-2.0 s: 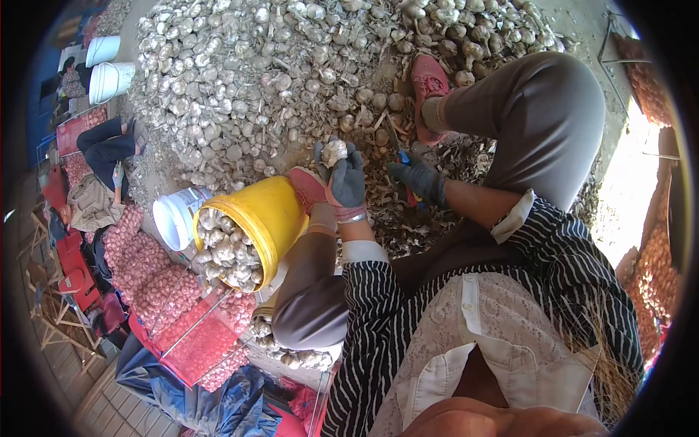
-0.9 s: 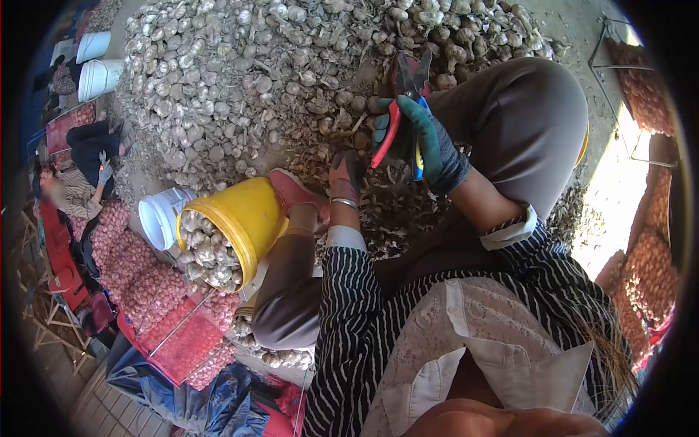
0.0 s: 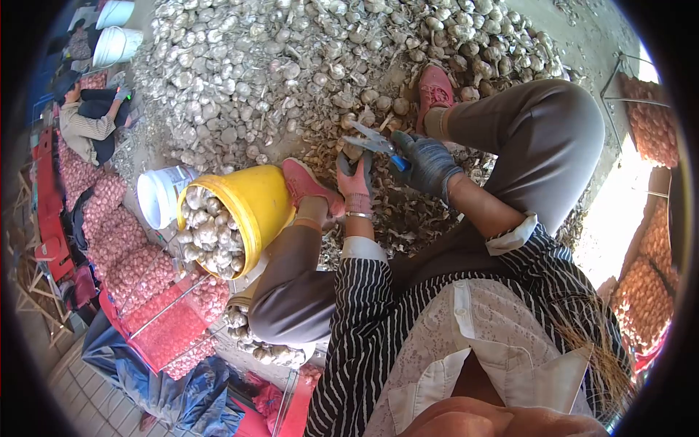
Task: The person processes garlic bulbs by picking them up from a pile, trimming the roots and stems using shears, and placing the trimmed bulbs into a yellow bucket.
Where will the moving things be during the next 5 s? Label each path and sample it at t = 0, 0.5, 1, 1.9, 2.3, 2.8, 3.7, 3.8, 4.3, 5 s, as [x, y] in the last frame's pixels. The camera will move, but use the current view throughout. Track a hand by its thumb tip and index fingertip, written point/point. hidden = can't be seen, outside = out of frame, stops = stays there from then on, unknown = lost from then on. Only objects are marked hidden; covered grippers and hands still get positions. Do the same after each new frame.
shears with red and blue handles: [387, 152] [388, 190] [401, 175] [398, 177] [413, 185] [408, 141] [383, 175] [386, 185] [401, 193] [394, 191]
white garlic bulb: [353, 151] [352, 179] [375, 180] [354, 182] [245, 227] hidden hidden hidden hidden hidden
white garlic bulb: hidden hidden hidden hidden hidden [358, 104] [344, 170] [346, 178] [364, 193] [363, 186]
left hand: [363, 157]/[348, 148] [366, 186]/[342, 168] [381, 190]/[361, 168] [356, 190]/[357, 180] [271, 215]/[271, 199] [369, 114]/[357, 104] [358, 173]/[344, 161] [362, 181]/[347, 169] [382, 202]/[371, 185] [360, 191]/[358, 178]
right hand: [399, 165]/[398, 142] [410, 200]/[405, 171] [407, 189]/[410, 178] [394, 198]/[398, 192] [266, 252]/[260, 222] [392, 145]/[393, 151] [398, 188]/[393, 153] [402, 195]/[398, 167] [411, 201]/[411, 189] [399, 212]/[405, 198]

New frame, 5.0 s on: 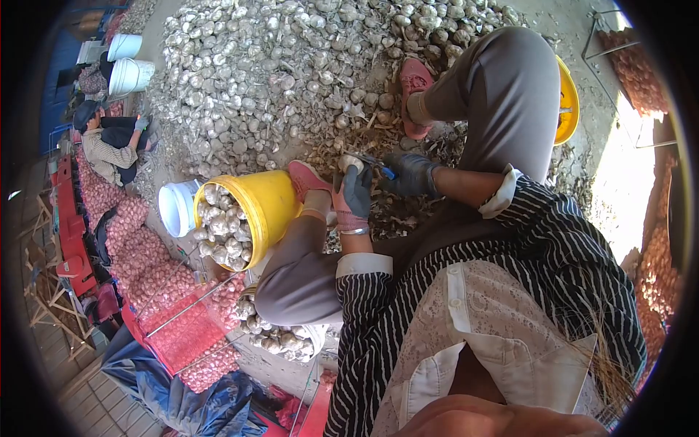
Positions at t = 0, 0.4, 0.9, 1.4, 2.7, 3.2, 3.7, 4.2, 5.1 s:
shears with red and blue handles: [379, 167] [384, 143] [381, 107] [368, 131] [379, 176] [378, 159] [380, 164] [382, 136] [371, 134]
white garlic bulb: hidden hidden hidden [342, 110] [343, 175] [329, 169] [338, 174] hidden hidden
left hand: [346, 169]/[345, 159] [340, 173]/[343, 157] [296, 167]/[304, 162] [342, 116]/[351, 119] [361, 177]/[335, 165] [336, 172]/[329, 162] [335, 177]/[337, 169] [297, 153]/[301, 146] [342, 119]/[333, 129]
right hand: [386, 185]/[391, 173] [376, 162]/[385, 161] [374, 111]/[371, 128] [358, 144]/[368, 144] [399, 182]/[395, 163] [385, 173]/[392, 165] [383, 182]/[389, 177] [370, 145]/[374, 154] [366, 149]/[373, 143]

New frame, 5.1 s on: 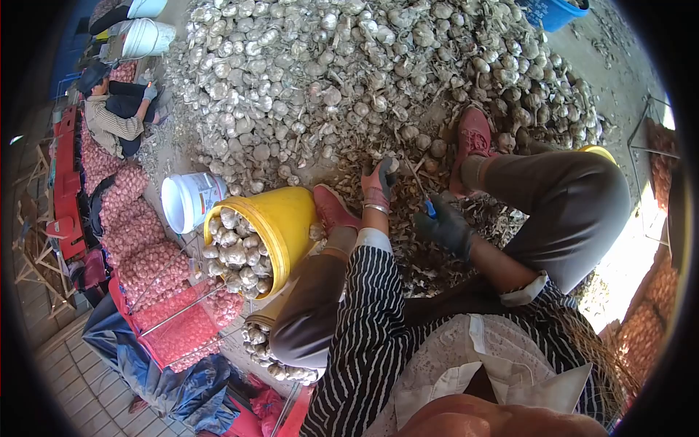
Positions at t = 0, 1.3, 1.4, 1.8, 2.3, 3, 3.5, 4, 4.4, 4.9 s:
shears with red and blue handles: [426, 201] [428, 212] [427, 217] [430, 221] [423, 246] [426, 230] [428, 222] [422, 216] [420, 218] [428, 207]
white garlic bulb: [387, 165] [405, 241] [402, 240] [378, 235] [386, 240] [301, 263] hidden hidden hidden hidden
white garlic bulb: [317, 232] [317, 232] [317, 232] [317, 232] [317, 232] [316, 232] [315, 232] [287, 240] [261, 248] [223, 259]
left hand: [389, 160]/[374, 163] [412, 249]/[404, 230] [400, 242]/[405, 230] [382, 237]/[377, 225] [406, 246]/[380, 229] [295, 271]/[299, 257] [317, 213]/[318, 215] [324, 223]/[320, 220] [323, 215]/[322, 216] [230, 254]/[219, 251]
right hand: [418, 219]/[425, 210] [416, 244]/[421, 231] [416, 243]/[419, 232] [431, 241]/[435, 227] [440, 251]/[439, 227] [430, 243]/[436, 235] [426, 238]/[430, 220] [418, 232]/[421, 214] [417, 235]/[419, 220] [421, 228]/[424, 222]

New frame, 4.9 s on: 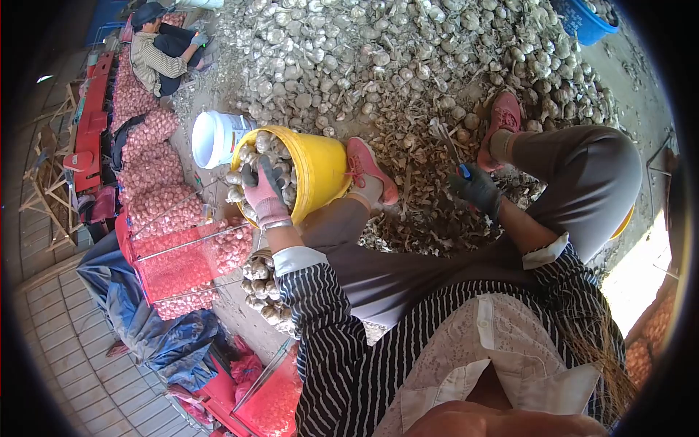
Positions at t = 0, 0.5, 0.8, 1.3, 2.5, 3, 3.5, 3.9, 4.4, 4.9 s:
shears with red and blue handles: [459, 162] [459, 159] [459, 157] [460, 155] [451, 188] [451, 191] [459, 184] [457, 188] [487, 151] [484, 143]
white garlic bulb: hidden hidden hidden [374, 48] [416, 170] [418, 180] [396, 173] [421, 183] hidden hidden
left hand: [260, 163]/[248, 163] [286, 197]/[269, 192] [275, 159]/[249, 158] [386, 63]/[378, 46] [431, 181]/[412, 158] [430, 187]/[417, 174] [403, 180]/[400, 164] [422, 190]/[419, 178] [419, 126]/[413, 116] [458, 120]/[456, 111]
right hand: [449, 180]/[452, 177] [448, 171]/[450, 171] [447, 166]/[449, 165] [449, 166]/[451, 164] [464, 201]/[469, 185] [466, 201]/[466, 192] [456, 204]/[462, 194] [458, 206]/[462, 202] [473, 151]/[468, 160] [468, 147]/[466, 150]

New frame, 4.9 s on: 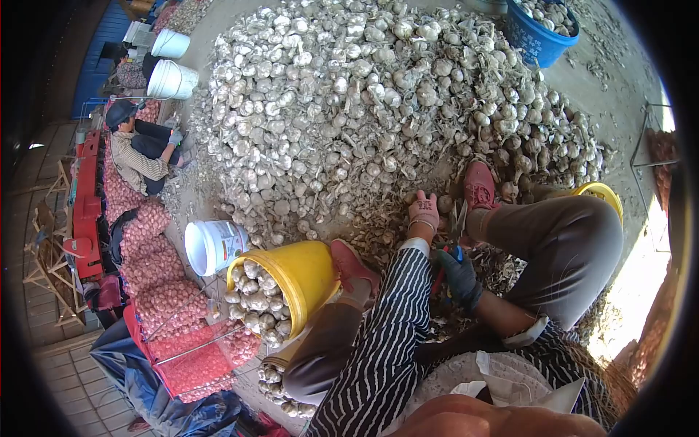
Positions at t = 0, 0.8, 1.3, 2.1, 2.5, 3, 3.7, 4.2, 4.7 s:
shears with red and blue handles: [455, 244] [430, 292] [437, 301] [430, 306] [432, 302] [427, 295] [429, 300] [447, 278] [441, 264]
dusty garlic bulb: [424, 199] [383, 266] [414, 282] [391, 274] [389, 271] [385, 274] [400, 284] [424, 294] hidden
left hand: [431, 207]/[428, 196] [389, 274]/[386, 261] [416, 292]/[417, 283] [399, 279]/[400, 267] [393, 277]/[397, 268] [392, 279]/[390, 270] [414, 288]/[396, 274] [433, 302]/[421, 286] [304, 321]/[302, 300]
right hand: [440, 253]/[439, 254] [436, 307]/[441, 291] [440, 315]/[445, 299] [439, 320]/[440, 303] [438, 316]/[441, 302] [436, 304]/[441, 288] [440, 305]/[441, 280] [454, 293]/[453, 283] [432, 281]/[437, 278]

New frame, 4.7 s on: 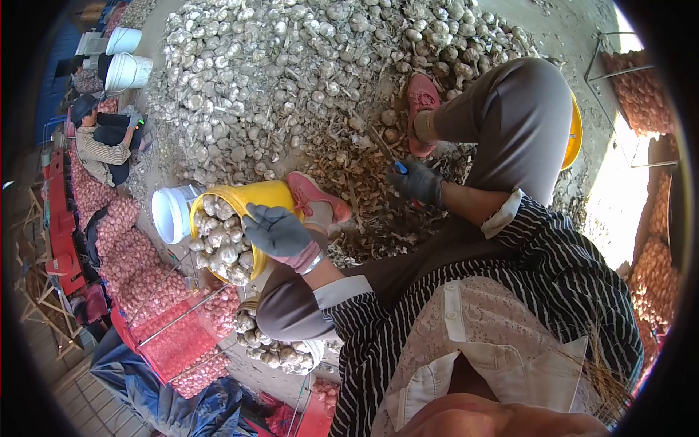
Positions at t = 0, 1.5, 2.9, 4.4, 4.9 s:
shears with red and blue handles: [393, 161] [385, 173] [385, 191] [384, 179] [393, 157]
white garlic bulb: hidden [348, 168] [348, 187] [233, 239] hidden
left hand: [256, 227]/[253, 208] [348, 163]/[353, 162] [358, 196]/[342, 177] [238, 244]/[236, 220] [371, 138]/[365, 133]
right hand: [387, 178]/[392, 177] [390, 189]/[394, 182] [400, 193]/[399, 174] [384, 194]/[386, 193] [378, 169]/[379, 168]

